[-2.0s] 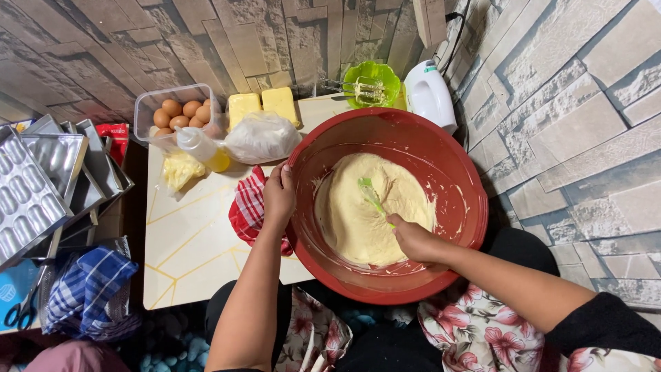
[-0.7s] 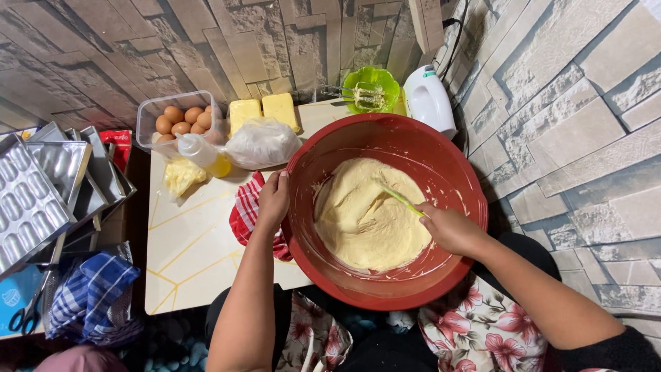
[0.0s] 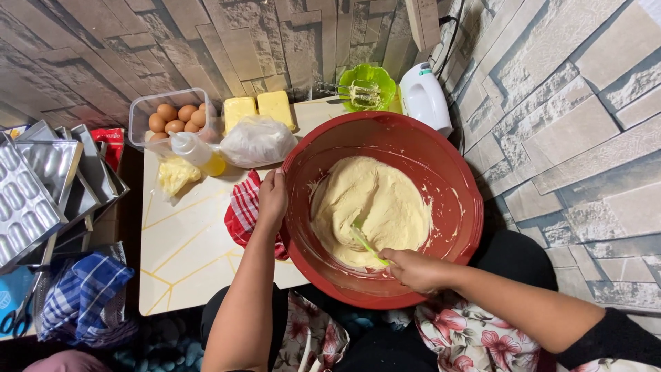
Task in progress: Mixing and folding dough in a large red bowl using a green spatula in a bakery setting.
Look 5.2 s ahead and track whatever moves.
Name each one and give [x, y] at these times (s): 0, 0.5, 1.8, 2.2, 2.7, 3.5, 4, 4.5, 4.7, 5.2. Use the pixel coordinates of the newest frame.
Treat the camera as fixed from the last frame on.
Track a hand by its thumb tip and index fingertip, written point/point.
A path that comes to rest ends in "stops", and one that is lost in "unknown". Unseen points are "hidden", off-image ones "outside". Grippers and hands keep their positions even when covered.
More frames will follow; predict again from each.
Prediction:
large red bowl: [382, 210] [382, 209] [358, 197] [358, 198] [358, 199] [359, 199] [368, 195] [369, 195] [372, 197] [377, 200]
green spatula: [369, 246] [370, 255] [372, 175] [341, 206] [380, 233] [326, 225] [345, 183] [360, 242] [338, 223] [341, 216]
pale yellow dough: [370, 212] [370, 210] [347, 204] [349, 203] [348, 206] [349, 204] [362, 202] [361, 199] [363, 202] [368, 204]
left hand: [280, 170]/[287, 169] [282, 170]/[288, 170] [256, 165]/[259, 167] [255, 166]/[260, 167] [256, 166]/[258, 166] [255, 166]/[261, 168] [267, 172]/[272, 172] [263, 164]/[271, 165] [269, 171]/[272, 165] [272, 175]/[280, 168]
right hand: [391, 270]/[385, 268] [373, 255]/[362, 262] [396, 195]/[387, 186] [360, 226]/[362, 228] [418, 247]/[410, 241] [347, 233]/[342, 231] [367, 195]/[363, 192] [396, 238]/[383, 240] [369, 225]/[359, 227] [379, 220]/[369, 219]

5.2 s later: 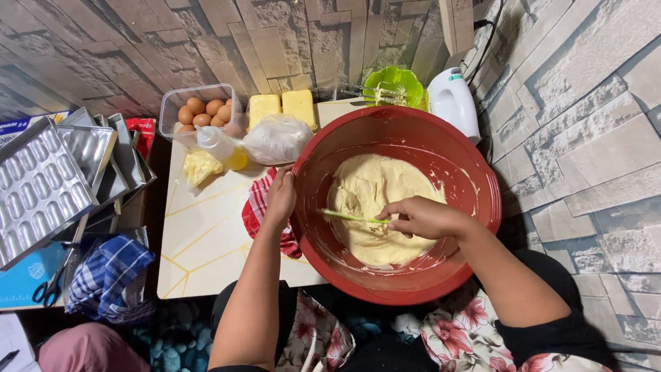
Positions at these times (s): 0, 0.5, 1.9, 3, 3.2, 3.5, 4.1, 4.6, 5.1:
green spatula: [356, 218] [365, 182] [370, 186] [349, 208] [364, 183] [368, 182] [368, 179] [346, 210] [372, 178]
left hand: [291, 172]/[299, 165] [289, 166]/[299, 168] [307, 204]/[307, 193] [305, 178]/[304, 170] [302, 184]/[300, 177] [314, 224]/[309, 211] [305, 184]/[302, 183] [302, 179]/[306, 176] [295, 215]/[291, 212]
right hand: [394, 226]/[384, 223] [384, 201]/[380, 196] [389, 208]/[383, 199] [374, 237]/[368, 231] [387, 214]/[381, 205] [390, 211]/[385, 204] [391, 213]/[385, 202] [375, 238]/[366, 231] [397, 205]/[391, 197]

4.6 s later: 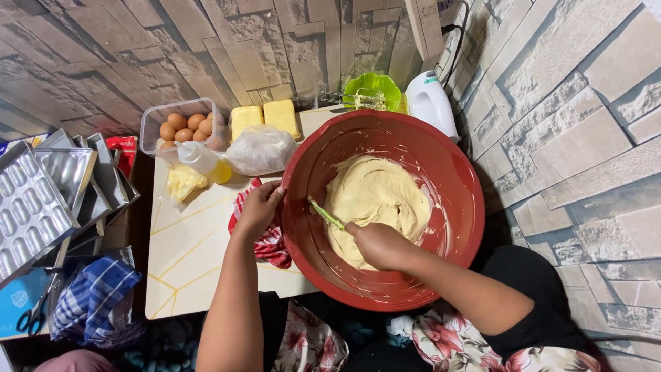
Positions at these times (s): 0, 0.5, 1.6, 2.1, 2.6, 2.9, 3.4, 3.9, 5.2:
green spatula: [330, 217] [355, 183] [334, 210] [391, 167] [398, 160] [384, 167] [342, 212] [394, 207] [358, 174]
pale yellow dough: [377, 210] [371, 215] [375, 214] [372, 211] [367, 212] [366, 213] [366, 217] stops
left hand: [286, 189]/[291, 185] [281, 225]/[277, 223] [295, 221]/[290, 215] [282, 191]/[282, 193] [276, 178]/[276, 174] [279, 179]/[278, 169] stops
right hand: [361, 244]/[352, 237] [381, 209]/[375, 201] [367, 242]/[357, 229] [424, 189]/[411, 176] [429, 188]/[423, 181] [408, 187]/[401, 181] [384, 234]/[366, 224] [429, 227]/[417, 218] [392, 206]/[375, 185]

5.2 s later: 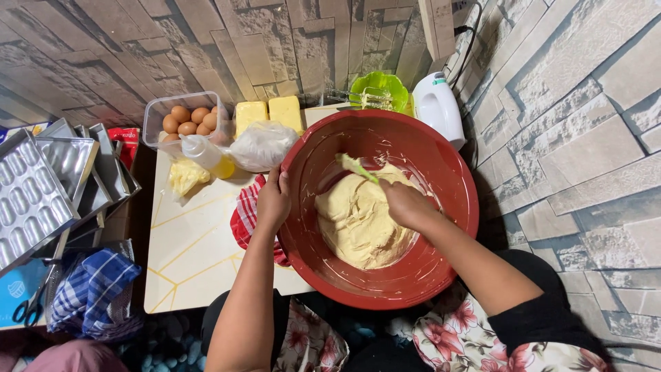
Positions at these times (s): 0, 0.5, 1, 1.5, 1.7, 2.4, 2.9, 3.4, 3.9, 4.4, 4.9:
green spatula: [364, 173] [382, 161] [338, 186] [351, 156] [341, 178] [339, 186] [352, 174] [351, 174] [369, 210] [394, 175] [348, 212]
right hand: [397, 207]/[381, 185] [409, 202]/[395, 176] [383, 210]/[359, 194] [391, 185]/[373, 168] [376, 195]/[358, 184] [388, 204]/[362, 192] [398, 196]/[371, 180] [400, 189]/[375, 181] [412, 219]/[391, 209] [423, 194]/[407, 184] [391, 220]/[373, 217]

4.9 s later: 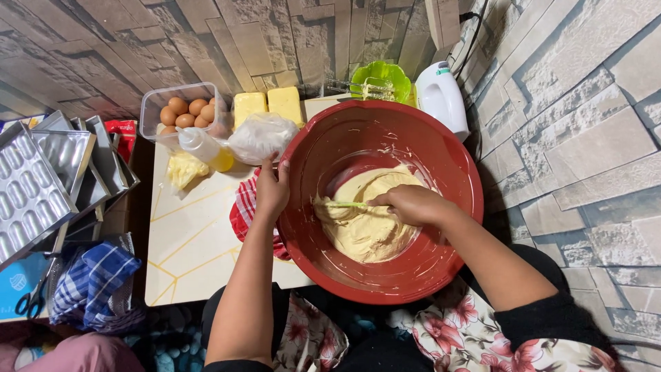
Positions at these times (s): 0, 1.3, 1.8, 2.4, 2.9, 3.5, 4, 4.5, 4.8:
green spatula: [349, 205] [396, 168] [392, 167] [390, 167] [409, 159] [404, 181] [361, 219] [348, 211] [371, 188]
pale yellow dough: [371, 214] [373, 212] [373, 212] [373, 212] [373, 212] [372, 210] [369, 212] [363, 206] [361, 202]
left hand: [284, 162]/[277, 151] [273, 198]/[302, 194] unknown
right hand: [392, 213]/[374, 210] [452, 178]/[437, 169] [444, 176]/[426, 169] [440, 177]/[425, 168] [445, 176]/[447, 178] [426, 193]/[417, 190] [383, 231]/[376, 229] [365, 222]/[360, 217] [384, 198]/[380, 195]

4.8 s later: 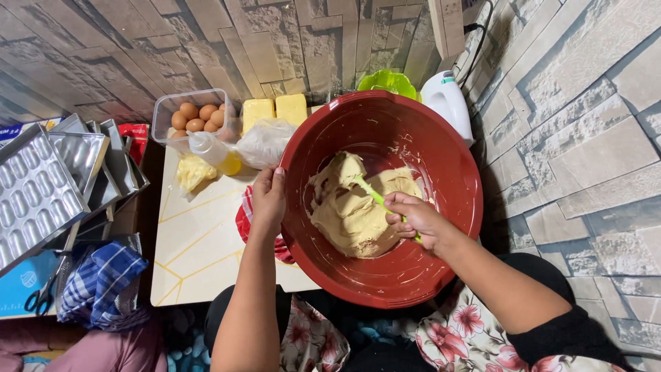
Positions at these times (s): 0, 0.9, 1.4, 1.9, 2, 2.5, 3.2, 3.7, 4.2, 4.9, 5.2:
large red bowl: [380, 198] [365, 197] [365, 196] [364, 196] [363, 196] [362, 196] [370, 193] [375, 193] [375, 195] [383, 198] [382, 197]
green spatula: [374, 194] [397, 163] [396, 172] [403, 159] [406, 158] [405, 153] [405, 177] [369, 179] [362, 176] [360, 183] [355, 184]
left hand: [277, 168]/[286, 163] [276, 173]/[270, 168] [270, 171]/[263, 161] [267, 170]/[260, 160] [268, 170]/[261, 161] [275, 180]/[266, 170] [276, 164]/[272, 157] [276, 161]/[277, 152] [276, 160]/[277, 151] [284, 165]/[285, 149] [284, 163]/[285, 149]
right hand: [387, 205]/[383, 202] [412, 184]/[414, 182] [409, 185]/[408, 184] [411, 188]/[403, 187] [413, 187]/[402, 186] [439, 187]/[429, 169] [427, 197]/[421, 192] [397, 210]/[387, 198] [405, 210]/[388, 194] [392, 200]/[377, 195] [401, 209]/[384, 203]

